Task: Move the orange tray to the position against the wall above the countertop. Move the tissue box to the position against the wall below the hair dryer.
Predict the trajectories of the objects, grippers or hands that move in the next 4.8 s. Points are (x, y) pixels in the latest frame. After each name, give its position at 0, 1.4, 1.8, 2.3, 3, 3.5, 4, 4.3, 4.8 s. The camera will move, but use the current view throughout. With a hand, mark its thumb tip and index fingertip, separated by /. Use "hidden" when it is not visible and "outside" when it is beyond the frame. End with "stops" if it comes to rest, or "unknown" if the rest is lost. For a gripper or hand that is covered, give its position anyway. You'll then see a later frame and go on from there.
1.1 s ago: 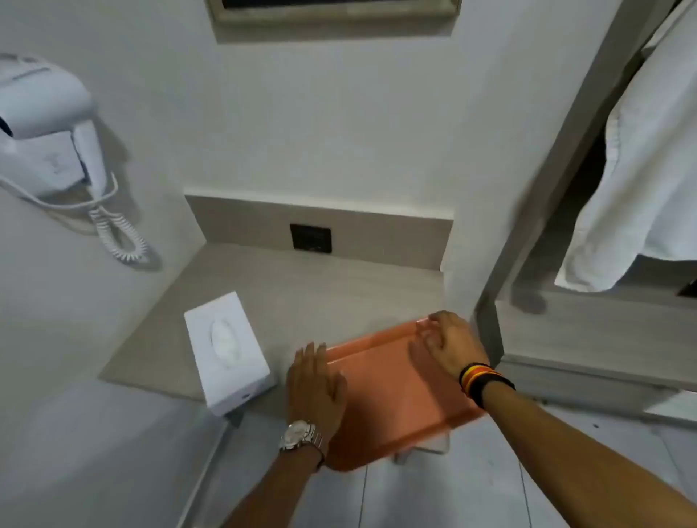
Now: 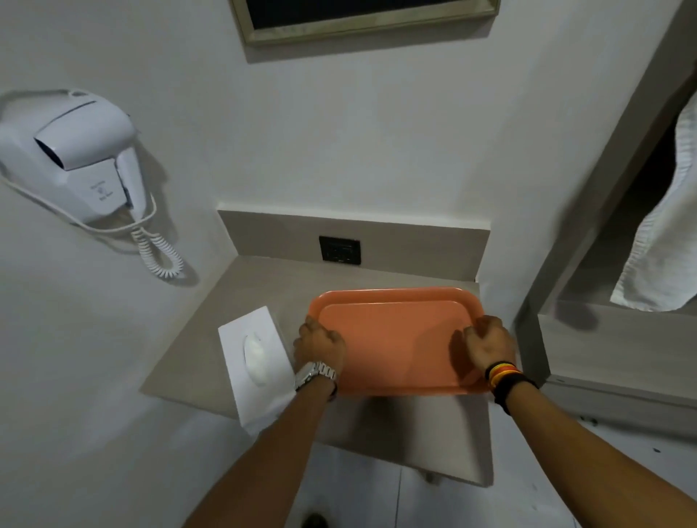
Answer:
orange tray: (395, 341) (350, 304) stops
white tissue box: (257, 367) (257, 367) (257, 367) (257, 367) (261, 361) (239, 324) (234, 283) (232, 284) (220, 280)
left hand: (330, 332)/(306, 318) (338, 345)/(331, 317) (343, 360)/(330, 330) (341, 347)/(327, 320) (238, 378)/(233, 377) (207, 335)/(216, 344) (200, 285)/(198, 293) (199, 284)/(204, 290) (207, 310)/(206, 291)
right hand: (467, 327)/(481, 321) (368, 351)/(381, 322) (362, 372)/(377, 340) (358, 358)/(372, 329) (270, 372)/(280, 353) (232, 344)/(254, 318) (216, 296)/(241, 284) (213, 299)/(245, 286) (216, 314)/(234, 292)

